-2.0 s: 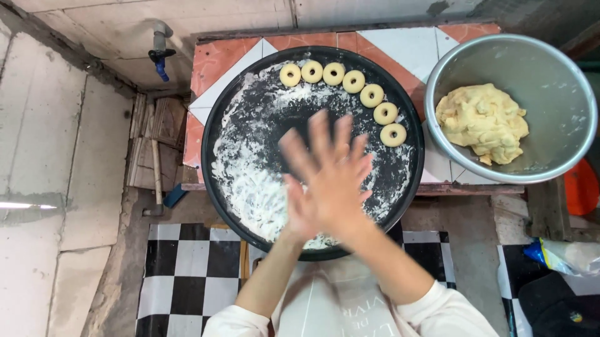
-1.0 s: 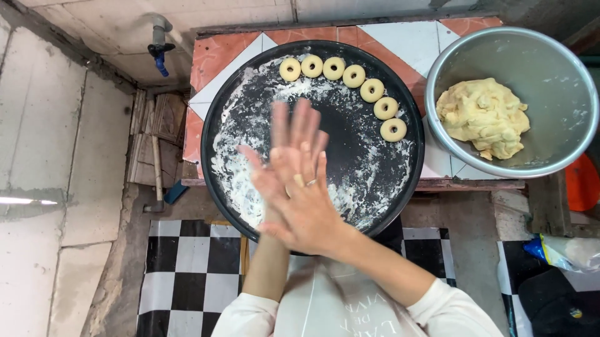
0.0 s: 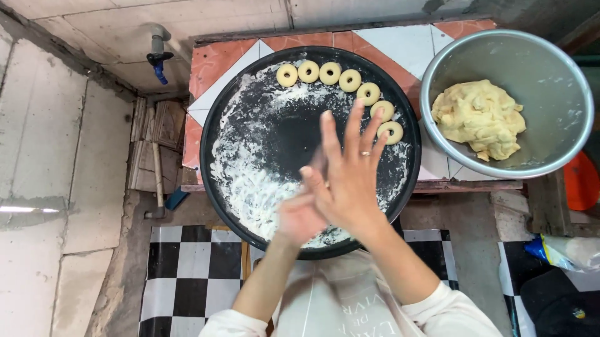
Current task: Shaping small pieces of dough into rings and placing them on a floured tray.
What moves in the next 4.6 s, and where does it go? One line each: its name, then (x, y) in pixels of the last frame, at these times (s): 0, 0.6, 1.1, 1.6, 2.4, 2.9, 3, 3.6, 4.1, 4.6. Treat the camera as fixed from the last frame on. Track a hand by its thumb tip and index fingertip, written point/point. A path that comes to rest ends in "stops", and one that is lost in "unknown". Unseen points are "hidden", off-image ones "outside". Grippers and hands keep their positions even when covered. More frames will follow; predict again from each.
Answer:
small dough ball: hidden (304, 182) (308, 187) (311, 191) (307, 187) hidden hidden hidden hidden hidden
left hand: (312, 184)/(330, 147) (274, 150)/(293, 116) (285, 169)/(283, 121) (268, 165)/(314, 139) (249, 170)/(297, 137) (291, 169)/(311, 139) (273, 157)/(298, 121) (248, 191)/(251, 143) (248, 159)/(284, 121) (296, 168)/(333, 143)
right hand: (299, 177)/(322, 122) (267, 212)/(260, 165) (267, 212)/(260, 162) (284, 177)/(286, 134) (283, 179)/(289, 134) (268, 196)/(280, 152) (259, 208)/(261, 164) (251, 182)/(265, 135) (262, 216)/(261, 159) (296, 171)/(308, 122)

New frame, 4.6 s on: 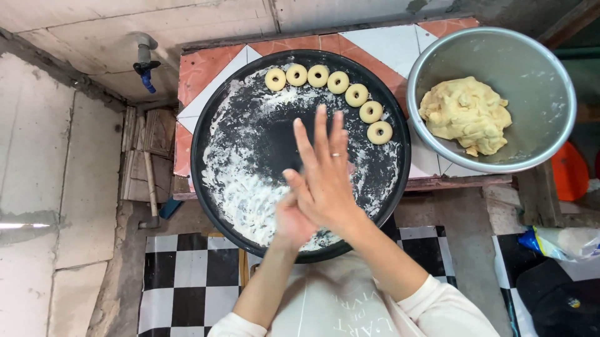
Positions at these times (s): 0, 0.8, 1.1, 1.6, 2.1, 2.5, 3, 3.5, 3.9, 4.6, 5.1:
small dough ball: hidden (293, 194) (287, 204) (292, 195) (297, 187) (305, 184) (293, 191) hidden hidden hidden hidden
left hand: (286, 173)/(322, 146) (254, 171)/(287, 133) (244, 163)/(287, 129) (258, 175)/(303, 143) (250, 171)/(295, 144) (281, 177)/(294, 143) (247, 157)/(278, 124) (250, 175)/(299, 145) (268, 168)/(305, 138) (279, 164)/(286, 128) (290, 180)/(301, 139)
right hand: (285, 176)/(295, 126) (262, 208)/(256, 172) (255, 237)/(247, 189) (263, 210)/(260, 163) (269, 185)/(280, 131) (279, 176)/(290, 128) (269, 205)/(267, 160) (266, 218)/(253, 178) (263, 205)/(252, 165) (267, 212)/(271, 164) (282, 205)/(278, 151)

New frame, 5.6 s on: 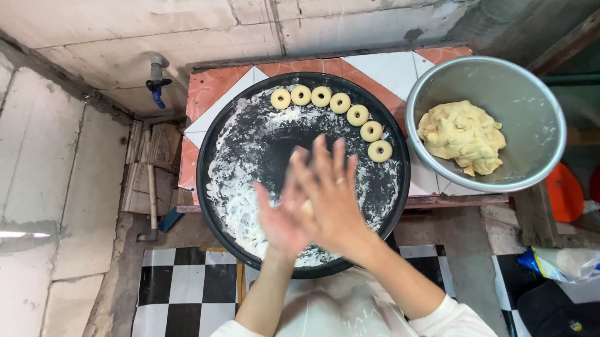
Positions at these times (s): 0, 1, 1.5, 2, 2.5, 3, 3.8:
small dough ball: (307, 208) (303, 206) (300, 205) (282, 216) (289, 215) (297, 214) (320, 214)
left hand: (255, 187)/(299, 154) (282, 226)/(282, 188) (254, 194)/(295, 170) (233, 187)/(274, 146) (266, 186)/(314, 159) (242, 202)/(283, 156) (359, 233)/(341, 160)
right hand: (286, 211)/(288, 169) (279, 216)/(275, 169) (276, 205)/(282, 164) (246, 230)/(256, 172) (258, 231)/(258, 182) (287, 190)/(298, 139) (367, 169)/(317, 156)

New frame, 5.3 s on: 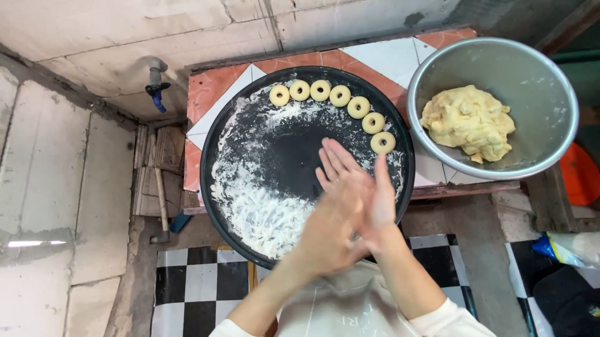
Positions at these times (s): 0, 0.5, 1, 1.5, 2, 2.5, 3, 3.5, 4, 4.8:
small dough ball: hidden hidden (334, 202) (323, 203) (312, 205) (336, 197) hidden hidden hidden (331, 206)
left hand: (373, 245)/(360, 182) (363, 224)/(349, 170) (343, 203)/(342, 168) (364, 229)/(362, 186) (330, 202)/(324, 157) (351, 211)/(346, 168) (366, 218)/(365, 170) (345, 207)/(350, 168) (359, 225)/(363, 179) (347, 213)/(340, 168)
right hand: (378, 159)/(326, 148) (348, 177)/(308, 174) (350, 172)/(310, 172) (345, 179)/(311, 159) (329, 183)/(304, 170) (364, 146)/(309, 138) (344, 166)/(300, 167) (347, 157)/(313, 160) (343, 179)/(314, 167) (360, 181)/(319, 170)

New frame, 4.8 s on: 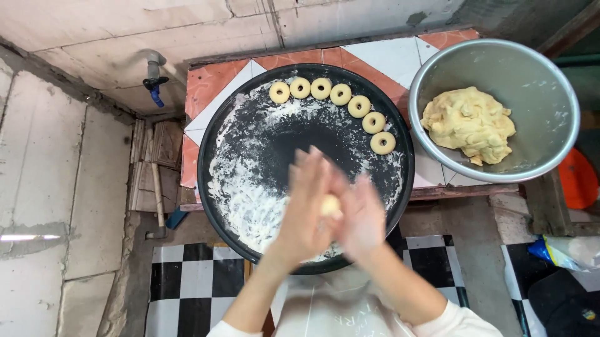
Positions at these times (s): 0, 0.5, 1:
small dough ball: (329, 206) (321, 202) (313, 199)
left hand: (345, 214)/(338, 168) (362, 231)/(347, 175) (331, 203)/(309, 153)
right hand: (358, 180)/(317, 170) (339, 176)/(300, 174) (331, 180)/(305, 166)

